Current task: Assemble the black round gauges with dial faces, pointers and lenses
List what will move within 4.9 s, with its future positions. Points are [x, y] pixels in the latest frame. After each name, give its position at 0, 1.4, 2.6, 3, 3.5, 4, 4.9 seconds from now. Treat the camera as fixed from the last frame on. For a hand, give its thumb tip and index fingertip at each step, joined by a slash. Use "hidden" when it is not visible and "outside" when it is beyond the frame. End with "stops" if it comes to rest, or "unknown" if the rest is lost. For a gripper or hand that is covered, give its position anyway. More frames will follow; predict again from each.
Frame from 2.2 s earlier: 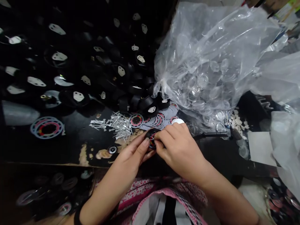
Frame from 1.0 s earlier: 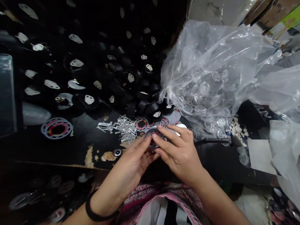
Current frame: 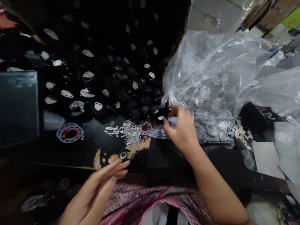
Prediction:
black round gauge housing: [161, 115] [152, 149] [143, 149] [145, 147] [154, 153] [131, 162] [125, 145]
grey and red dial face: hidden hidden [159, 144] [157, 147] [155, 153] [132, 163] [126, 144]
left hand: [115, 176]/[116, 160] [150, 142]/[152, 135] [132, 145]/[143, 138] [141, 144]/[147, 139] [149, 152]/[154, 140] [133, 159]/[134, 151] [127, 143]/[130, 142]
right hand: [163, 120]/[167, 107] [169, 145]/[168, 133] [161, 146]/[160, 136] [165, 143]/[157, 139] [158, 146]/[157, 146] [144, 151]/[140, 152] [146, 140]/[145, 143]

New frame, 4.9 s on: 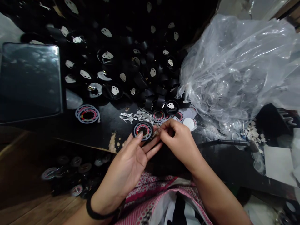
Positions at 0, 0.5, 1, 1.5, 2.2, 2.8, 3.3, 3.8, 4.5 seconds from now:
black round gauge housing: [143, 131] [145, 135] [162, 133] [161, 137] [170, 146] [175, 140] [173, 140] [171, 140] [171, 136]
grey and red dial face: [143, 131] [145, 136] [162, 135] [163, 140] [170, 146] [175, 138] [173, 139] [171, 140] [170, 137]
small white pointer: [158, 130] [157, 133] [164, 138] [164, 142] [171, 145] hidden hidden [171, 140] [170, 136]
black pen-shaped pressing tool: [229, 142] [229, 142] [229, 142] [229, 142] [233, 142] hidden hidden [227, 136] [231, 140]
left hand: [145, 130]/[147, 129] [143, 133]/[146, 128] [164, 137]/[162, 129] [163, 141]/[163, 135] [167, 141]/[170, 138] [178, 143]/[177, 139] [177, 141]/[178, 140] [167, 136]/[171, 133] [167, 135]/[167, 130]
right hand: [161, 130]/[160, 132] [159, 133]/[161, 135] [169, 137]/[167, 141] [169, 141]/[170, 149] [251, 136]/[245, 132] [185, 142]/[182, 154] [182, 144]/[179, 154] [244, 137]/[238, 133] [176, 136]/[173, 140]

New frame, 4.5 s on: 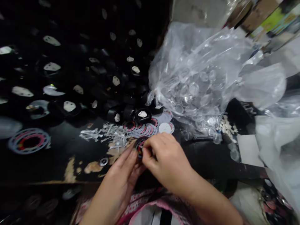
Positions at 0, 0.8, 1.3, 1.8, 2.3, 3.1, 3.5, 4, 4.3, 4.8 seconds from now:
black round gauge housing: [142, 148] [140, 144] [138, 154] [126, 167] hidden hidden hidden hidden hidden hidden
black round gauge housing: [143, 116] [143, 116] [143, 116] [143, 116] [121, 145] [128, 161] [133, 149] [134, 148] [136, 152] [140, 155]
grey and red dial face: hidden hidden hidden hidden [162, 131] [166, 129] [154, 139] [137, 150] [139, 154] [142, 158]
clear round lens: hidden [151, 125] [138, 154] [127, 173] hidden hidden hidden hidden hidden hidden
left hand: [137, 147]/[139, 141] [132, 143]/[139, 141] [142, 155]/[142, 140] [123, 175]/[124, 158] [89, 167]/[107, 157] [126, 156]/[130, 149] [121, 147]/[133, 143] [125, 149]/[132, 141] [131, 153]/[136, 142] [138, 159]/[140, 145]
right hand: [145, 147]/[144, 151] [159, 126]/[156, 122] [138, 140]/[142, 145] [131, 135]/[134, 140] [128, 149]/[122, 125] [165, 132]/[167, 124] [158, 139]/[153, 135] [144, 145]/[145, 147] [141, 147]/[146, 147] [144, 151]/[149, 152]

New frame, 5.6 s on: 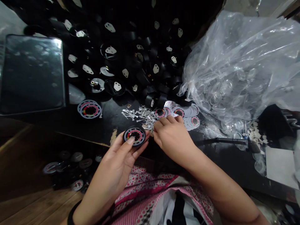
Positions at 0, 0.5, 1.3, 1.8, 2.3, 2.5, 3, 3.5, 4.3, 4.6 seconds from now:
black round gauge housing: [135, 136] [145, 132] [165, 134] [165, 136] [177, 142] [182, 143] [180, 142] stops
grey and red dial face: [135, 137] [144, 132] [165, 137] [163, 140] [175, 142] [180, 143] stops
small white pointer: hidden [158, 132] [166, 138] [163, 142] [175, 143] [179, 141] hidden hidden [177, 142] [178, 142]
black pen-shaped pressing tool: [227, 141] [227, 141] [227, 141] [227, 141] [226, 139] [214, 145] hidden hidden [234, 140] [238, 142]
left hand: [133, 134]/[135, 129] [143, 131]/[146, 125] [166, 138]/[163, 132] [165, 141]/[161, 135] [176, 139]/[177, 139] [174, 138]/[180, 141] [178, 141]/[181, 138] unknown
right hand: [154, 130]/[156, 131] [160, 133]/[162, 135] [171, 138]/[170, 143] [165, 141]/[174, 153] [242, 132]/[238, 129] [225, 137]/[227, 139] [192, 143]/[188, 153] [189, 145]/[189, 156] [246, 137]/[241, 136] [227, 145]/[221, 142]

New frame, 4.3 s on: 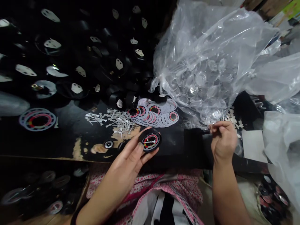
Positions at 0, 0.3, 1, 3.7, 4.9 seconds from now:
black round gauge housing: [150, 140] [150, 140] [143, 136] hidden hidden
left hand: [142, 140]/[148, 131] [142, 145]/[146, 130] [144, 140]/[144, 130] [106, 114]/[106, 107] [99, 114]/[110, 109]
right hand: [220, 126]/[216, 125] [196, 137]/[190, 135] [151, 136]/[151, 138] [223, 139]/[223, 128] [130, 87]/[124, 79]

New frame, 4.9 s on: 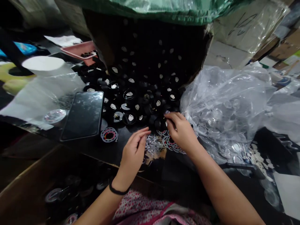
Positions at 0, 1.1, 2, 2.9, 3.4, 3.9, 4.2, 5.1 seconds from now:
black round gauge housing: hidden [121, 132] [132, 143] [164, 160] [157, 159] [153, 153] [163, 157] [171, 161]
grey and red dial face: hidden hidden hidden [170, 140] [170, 139] [176, 146] [174, 158] [173, 164]
left hand: [146, 136]/[151, 133] [143, 143]/[145, 135] [135, 148]/[127, 136] [162, 162]/[161, 150] [154, 154]/[154, 152] [145, 145]/[155, 144] [154, 149]/[163, 147] [168, 163]/[169, 154]
right hand: [167, 120]/[163, 114] [167, 136]/[166, 136] [169, 142]/[165, 142] [166, 162]/[167, 159] [169, 142]/[169, 133] [179, 145]/[174, 142] [176, 155]/[172, 147] [175, 158]/[177, 158]

